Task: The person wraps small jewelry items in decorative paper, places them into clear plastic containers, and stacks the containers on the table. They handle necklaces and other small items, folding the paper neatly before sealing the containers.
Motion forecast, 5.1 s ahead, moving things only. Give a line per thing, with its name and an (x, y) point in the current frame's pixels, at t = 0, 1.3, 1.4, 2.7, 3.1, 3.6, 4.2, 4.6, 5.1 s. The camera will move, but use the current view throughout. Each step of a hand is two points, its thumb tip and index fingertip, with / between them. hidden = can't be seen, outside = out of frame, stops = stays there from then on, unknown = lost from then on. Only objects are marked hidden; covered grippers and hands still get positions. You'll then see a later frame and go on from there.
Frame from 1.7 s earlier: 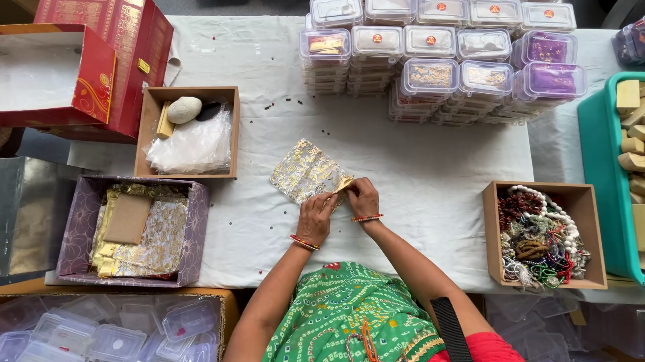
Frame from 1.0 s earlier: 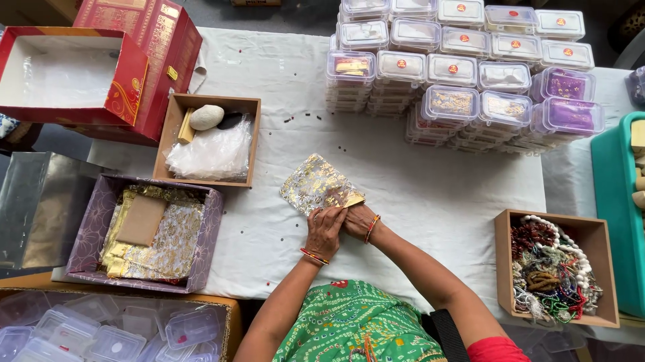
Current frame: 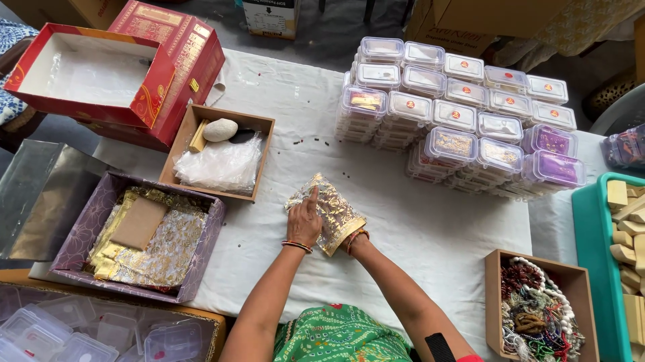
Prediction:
gold and silver patterned pouch: (329, 212) (346, 204) (348, 206) (344, 236) (343, 233) (343, 230) (345, 226) (344, 237) (360, 232)
left hand: (315, 217)/(314, 186) (329, 214)/(331, 203) (330, 215)/(331, 205) (329, 266)/(328, 258) (340, 260)/(342, 242) (335, 251)/(347, 246) (334, 226)/(334, 214) (337, 234)/(338, 220) (349, 236)/(344, 236)
right hand: (319, 224)/(315, 202) (367, 188)/(365, 174) (370, 199)/(370, 182) (355, 259)/(342, 240) (364, 239)/(360, 236) (374, 221)/(372, 220) (349, 248)/(349, 245) (379, 245)/(364, 237) (363, 238)/(362, 225)

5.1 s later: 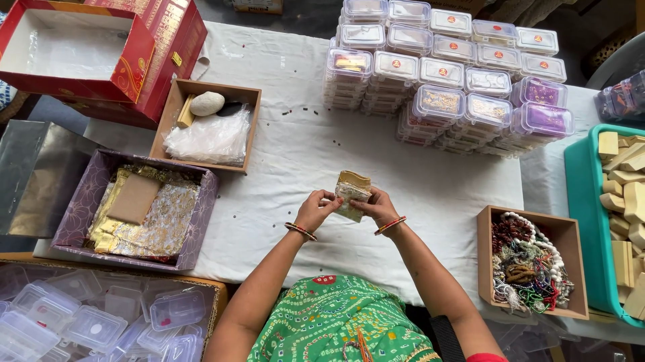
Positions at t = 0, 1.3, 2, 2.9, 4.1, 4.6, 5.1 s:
gold and silver patterned pouch: (352, 195) (341, 213) (335, 213) (354, 203) (381, 202) stops
clear plastic lidded container: hidden hidden hidden hidden hidden (164, 301) (192, 220)
left hand: (341, 199)/(337, 201) (334, 207)/(333, 202) (330, 207)/(331, 205) (350, 230)/(351, 218) (168, 293)/(131, 297) (185, 290)/(152, 295) (164, 223)/(153, 204)
right hand: (355, 201)/(354, 189) (352, 210)/(349, 200) (338, 232)/(341, 217) (361, 200)/(361, 198) (387, 201)/(386, 196) stops

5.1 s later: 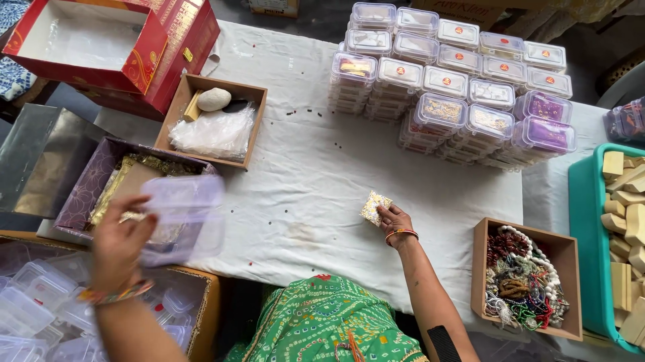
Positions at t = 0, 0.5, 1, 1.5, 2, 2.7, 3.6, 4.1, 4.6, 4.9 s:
gold and silver patterned pouch: (376, 207) (382, 191) (353, 200) (348, 211) (354, 213) (354, 213) hidden hidden hidden (464, 133)
clear plastic lidded container: (183, 216) (370, 187) (357, 200) (355, 204) (359, 207) (354, 215) (354, 209) (351, 209) (353, 210) (464, 133)
left hand: (155, 218)/(146, 198) (353, 192)/(348, 185) (340, 199)/(333, 189) (341, 204)/(342, 199) (350, 207)/(344, 202) (345, 229)/(352, 201) (341, 217)/(351, 196) (341, 215)/(354, 203) (343, 215)/(350, 197) (331, 207)/(326, 177)
right hand: (382, 206)/(381, 201) (376, 196)/(379, 190) (359, 205)/(355, 197) (349, 205)/(348, 202) (355, 208)/(360, 203) (358, 226)/(360, 210) (362, 221)/(361, 199) (363, 220)/(359, 200) (359, 220)/(359, 201) (466, 148)/(473, 137)

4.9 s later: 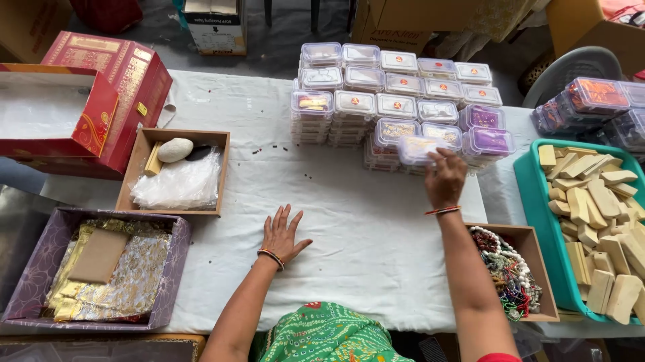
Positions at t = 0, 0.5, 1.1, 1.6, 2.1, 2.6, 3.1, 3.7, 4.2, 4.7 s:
gold and silver patterned pouch: (421, 151) (438, 132) (339, 161) stops
clear plastic lidded container: (421, 151) (439, 132) (339, 161) stops
pale green bead necklace: hidden hidden hidden hidden hidden hidden (498, 258) (531, 253) (438, 230) (329, 220)
left hand: (311, 240)/(301, 210) (309, 247)/(298, 217) (310, 246)/(299, 215) (311, 246)/(299, 215) (308, 246)/(298, 216) (306, 246)/(296, 218) (304, 247)/(294, 219) (302, 248)/(292, 221) (331, 242)/(324, 216) (307, 219)/(308, 225)
right hand: (426, 164)/(430, 154) (443, 146)/(445, 138) (349, 170)/(347, 167) (351, 173)/(349, 171) (362, 201)/(362, 190) (502, 265)/(514, 259) (495, 255)/(501, 254) (558, 246)/(563, 240) (456, 223)/(447, 211) (352, 204)/(354, 202)

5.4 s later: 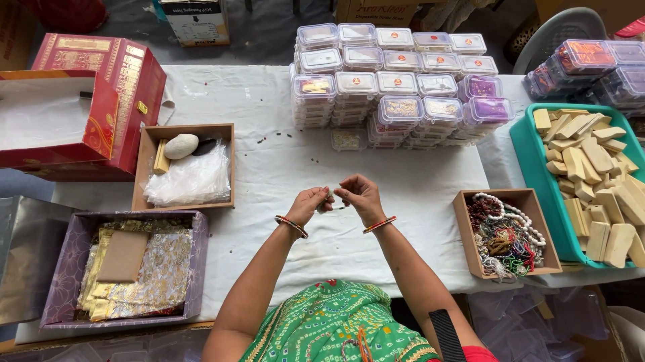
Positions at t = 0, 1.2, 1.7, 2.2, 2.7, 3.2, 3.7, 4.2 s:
pale green bead necklace: (332, 199) (326, 212) (330, 207) (334, 209) (322, 229) (348, 224) stops
small clear zip bag: hidden hidden hidden hidden hidden hidden (224, 162) (310, 211)
left hand: (327, 190)/(333, 202) (332, 203)/(331, 205) (331, 204)/(328, 205) (329, 202)/(330, 201) (320, 222)/(313, 218) (208, 178)/(205, 171) (233, 170)/(237, 164) (303, 229)/(303, 213)
right hand: (338, 190)/(339, 187) (333, 203)/(335, 191) (335, 204)/(332, 196) (341, 197)/(334, 196) (335, 205)/(311, 215) (366, 204)/(343, 212) stops

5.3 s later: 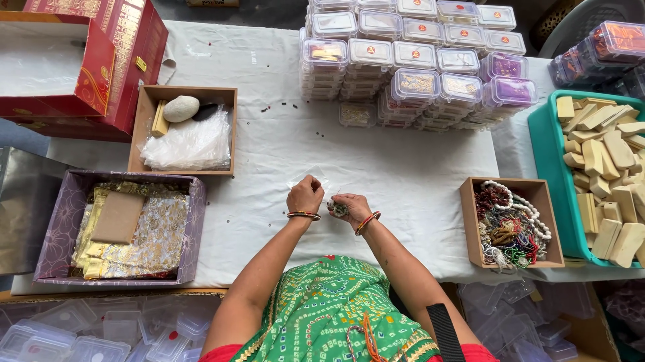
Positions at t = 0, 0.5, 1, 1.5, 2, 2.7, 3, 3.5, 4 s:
pale green bead necklace: (338, 208) (338, 195) (328, 189) (328, 194) (330, 187) (330, 187) (320, 175) (331, 192) (338, 184)
small clear zip bag: (321, 186) (316, 174) (322, 178) (331, 186) (336, 171) (343, 180) (339, 171) (342, 175) (338, 179)
left hand: (320, 187)/(318, 187) (324, 192)/(330, 183) (325, 190)/(331, 182) (338, 182)/(333, 172) (330, 179)/(330, 174) (331, 187)/(329, 182) (314, 162)/(318, 164) (332, 179)/(331, 167) (316, 159)/(319, 156)
right hand: (336, 195)/(334, 198) (354, 180)/(335, 185) (356, 173)/(342, 182) (338, 191)/(341, 182) (345, 186)/(344, 177) (353, 178)/(354, 175) (367, 166)/(369, 163) (355, 171)/(360, 160) (340, 182)/(340, 174)

